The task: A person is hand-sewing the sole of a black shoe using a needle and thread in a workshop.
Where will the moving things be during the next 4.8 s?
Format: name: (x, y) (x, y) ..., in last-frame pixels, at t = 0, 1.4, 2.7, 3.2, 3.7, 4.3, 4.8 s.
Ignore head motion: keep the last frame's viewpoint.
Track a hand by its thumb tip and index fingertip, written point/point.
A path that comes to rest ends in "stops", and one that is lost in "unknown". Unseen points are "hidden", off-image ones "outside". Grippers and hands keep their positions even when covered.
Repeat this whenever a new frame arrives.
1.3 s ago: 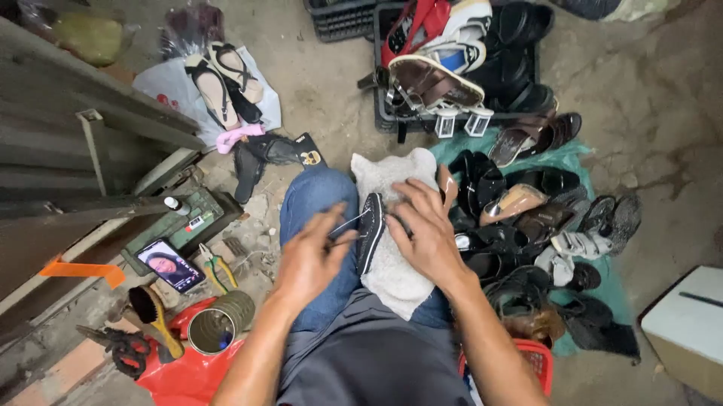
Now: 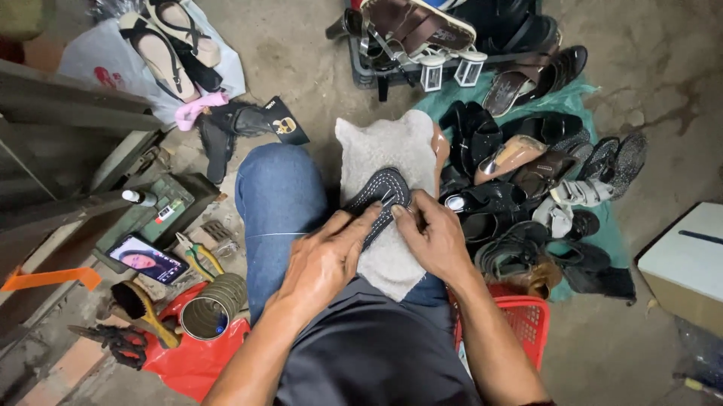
black shoe with white-stitched sole: (378, 203) (348, 212) (346, 219) (346, 219) (352, 214) (359, 206) (362, 211)
wooden-handled sewing awl: (373, 211) hidden (265, 215) (275, 237) (287, 239) (329, 244) (338, 221)
white sewing thread: (280, 235) hidden (314, 203) (318, 221) (319, 222) (344, 227) (348, 212)
left hand: (361, 231)/(382, 214) (318, 208)/(339, 206) (307, 218)/(270, 230) (302, 224)/(294, 245) (311, 226)/(313, 232) (354, 237)/(349, 240) (353, 216)/(353, 211)
right hand: (397, 209)/(411, 220) (431, 180)/(431, 189) (370, 215)/(366, 178) (428, 227)/(409, 245) (364, 217)/(380, 214) (374, 209)/(388, 221) (373, 210)/(388, 222)

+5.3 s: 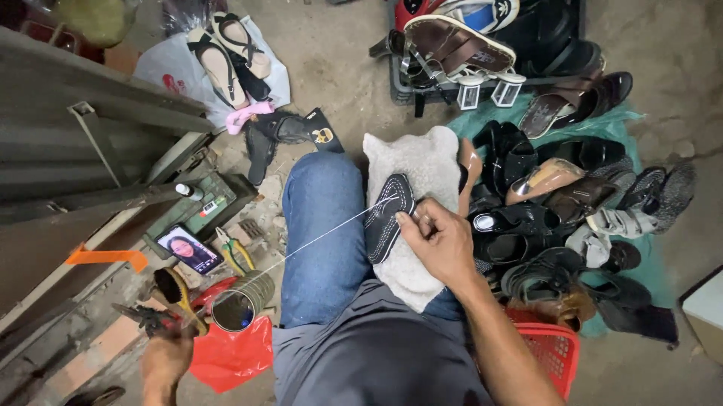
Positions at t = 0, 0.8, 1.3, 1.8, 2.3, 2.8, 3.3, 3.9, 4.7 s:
black shoe with white-stitched sole: (386, 218) (389, 221) (406, 212) (416, 213) (422, 208) (411, 217) (385, 222) (376, 223) (374, 226)
wooden-handled sewing awl: (376, 233) (382, 246) (406, 235) (410, 211) (418, 211) (409, 210) (380, 200) hidden hidden
white sewing thread: (311, 242) (268, 274) (318, 238) (338, 232) (338, 232) (338, 232) (351, 223) (368, 211) (387, 205)
left hand: (196, 323)/(192, 338) (377, 244)/(393, 223) (403, 232)/(420, 216) (398, 238)/(412, 220) (405, 232)/(422, 218) (388, 234)/(412, 216) (373, 213)/(392, 202) (369, 208)/(373, 209) (368, 203)/(359, 216)
right hand: (401, 216)/(429, 234) (508, 206)/(476, 227) (421, 227)/(431, 227) (437, 210)/(440, 215) (437, 212)/(443, 220) (422, 213)/(440, 228) (390, 213)/(416, 224) (397, 209)/(398, 206) (403, 212)/(397, 179)

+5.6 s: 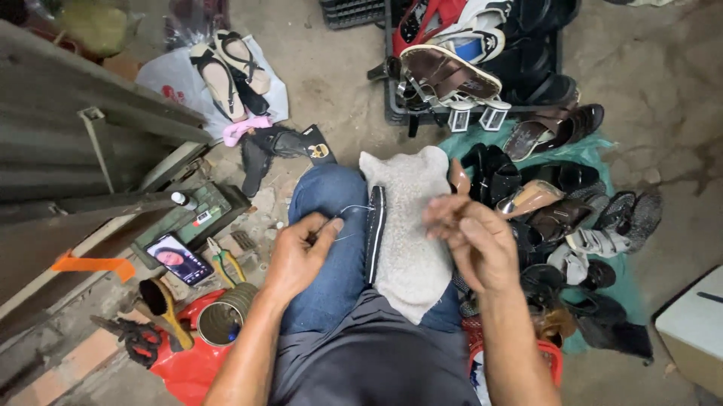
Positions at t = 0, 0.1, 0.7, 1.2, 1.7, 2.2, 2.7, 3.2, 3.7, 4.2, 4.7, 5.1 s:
black shoe with white-stitched sole: (375, 235) (375, 235) (383, 227) (390, 231) (390, 231) (382, 237) (380, 238) (386, 231) (425, 258) stops
wooden-handled sewing awl: (313, 237) (318, 235) (348, 255) (377, 216) (371, 222) (364, 229) (358, 236) (377, 220) (383, 227) (419, 226) (423, 222) (417, 220)
white sewing thread: (354, 209) (360, 209) (372, 226) (388, 215) (387, 219) (303, 258) (322, 205) (306, 210) stops
left hand: (336, 226)/(333, 243) (345, 224)/(340, 230) (374, 250)/(370, 247) (378, 221)/(383, 219) (382, 256)/(379, 254) (203, 339)/(201, 345) (367, 240)/(365, 208) (369, 237)/(385, 218) (371, 247)/(387, 226) (396, 246)/(418, 234) (398, 241)/(424, 231) (397, 239)/(421, 232)
right hand: (460, 219)/(453, 227) (411, 232)/(414, 209) (384, 228)/(396, 200) (400, 225)/(408, 203) (402, 225)/(406, 210) (426, 211)/(420, 209) (436, 218)/(427, 197) (386, 240)/(399, 228) (435, 231)/(449, 242) (425, 239)/(433, 246) stops

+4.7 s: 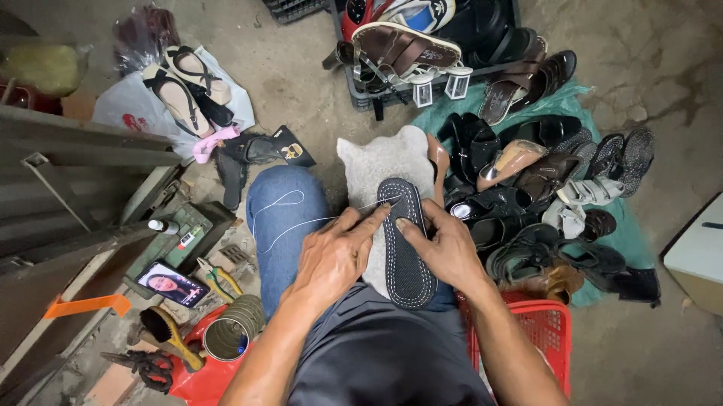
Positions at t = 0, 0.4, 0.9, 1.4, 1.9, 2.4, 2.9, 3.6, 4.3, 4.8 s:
black shoe with white-stitched sole: (407, 242) (404, 242) (397, 248) (389, 234) (395, 240) (405, 243) (415, 244) (414, 245) stops
wooden-handled sewing awl: (387, 206) (380, 206) (362, 210) (364, 210) (335, 212) (352, 213) (369, 211) stops
left hand: (365, 230)/(391, 215) (364, 229)/(387, 218) (366, 232)/(381, 204) (361, 221)/(383, 204) (206, 272)/(203, 263) (150, 312)/(147, 304) (172, 293)/(130, 281) (173, 285)/(140, 278) (138, 304)/(123, 292) (149, 302)/(131, 284)
right hand: (397, 223)/(408, 228) (394, 225)/(408, 227) (390, 228)/(408, 227) (386, 230)/(395, 216) (386, 226)/(402, 214) (393, 227)/(416, 229) (402, 226)/(419, 226) (398, 228)/(419, 227) (390, 229)/(409, 229) (396, 229)/(413, 230)

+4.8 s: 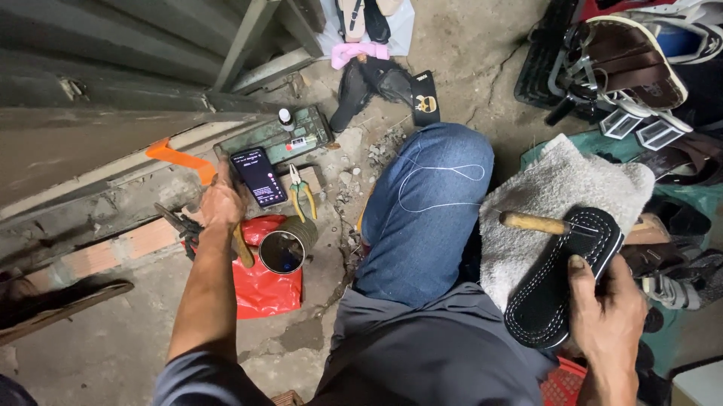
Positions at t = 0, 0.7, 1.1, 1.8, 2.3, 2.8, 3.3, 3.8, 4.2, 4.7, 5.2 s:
black shoe with white-stitched sole: (560, 277) (506, 263) (508, 263) (505, 261) (505, 262) (506, 261) (505, 262) (510, 266) (516, 272) (528, 281) (519, 275)
wooden-handled sewing awl: (537, 223) (460, 214) (458, 215) (456, 214) (457, 214) (458, 214) (456, 214) (487, 217) (513, 219) (528, 228) (522, 225)
white sewing thread: (436, 183) (436, 183) (436, 183) (436, 183) (436, 183) (436, 183) (436, 183) (436, 183) (461, 178) (478, 187) (474, 185)
left hand: (237, 182)/(226, 155) (366, 204)/(368, 187) (270, 188)/(266, 169) (250, 171)/(234, 151) (254, 175)/(236, 151) (239, 163)/(233, 149) (286, 207)/(276, 190) (490, 228)/(493, 197) (509, 229)/(507, 229) (528, 235)/(514, 242) (518, 230)/(504, 234)
right hand: (580, 262)/(584, 268) (515, 237)/(521, 236) (520, 237)/(524, 243) (516, 234)/(521, 240) (517, 236)/(523, 239) (518, 234)/(523, 238) (518, 242)/(523, 231) (517, 248)/(531, 230) (611, 250)/(592, 264) (554, 247)/(553, 236) (544, 257)/(535, 242)

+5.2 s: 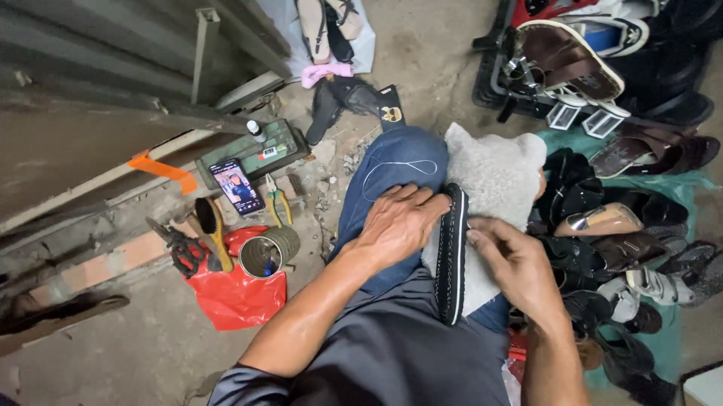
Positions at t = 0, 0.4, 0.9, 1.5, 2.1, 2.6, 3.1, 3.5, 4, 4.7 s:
black shoe with white-stitched sole: (452, 254) (452, 253) (452, 252) (455, 246) (455, 242) (452, 243) (489, 268) (488, 278) (463, 267) (474, 269)
wooden-handled sewing awl: (448, 205) (451, 206) (455, 208) (355, 203) (416, 212) (442, 257) (450, 204) (430, 215) (407, 227) hidden
white sewing thread: (398, 170) (395, 171) (394, 169) (406, 193) (410, 169) (404, 177) (399, 173) (391, 173) (401, 179) (392, 174)
left hand: (442, 209)/(436, 216) (439, 208)/(435, 214) (442, 207)/(440, 211) (390, 213)/(352, 212) (434, 209)/(428, 193) (440, 253)/(433, 258) (461, 202)/(461, 190) (453, 228)/(469, 199) (407, 230)/(415, 225) (435, 219)/(448, 210)
right hand: (472, 234)/(465, 221) (491, 212)/(484, 204) (481, 232)/(476, 186) (485, 224)/(475, 209) (454, 250)/(478, 202) (461, 244)/(469, 214) (511, 257)/(497, 222) (509, 272)/(506, 245) (477, 258)/(474, 231) (497, 265)/(491, 238)

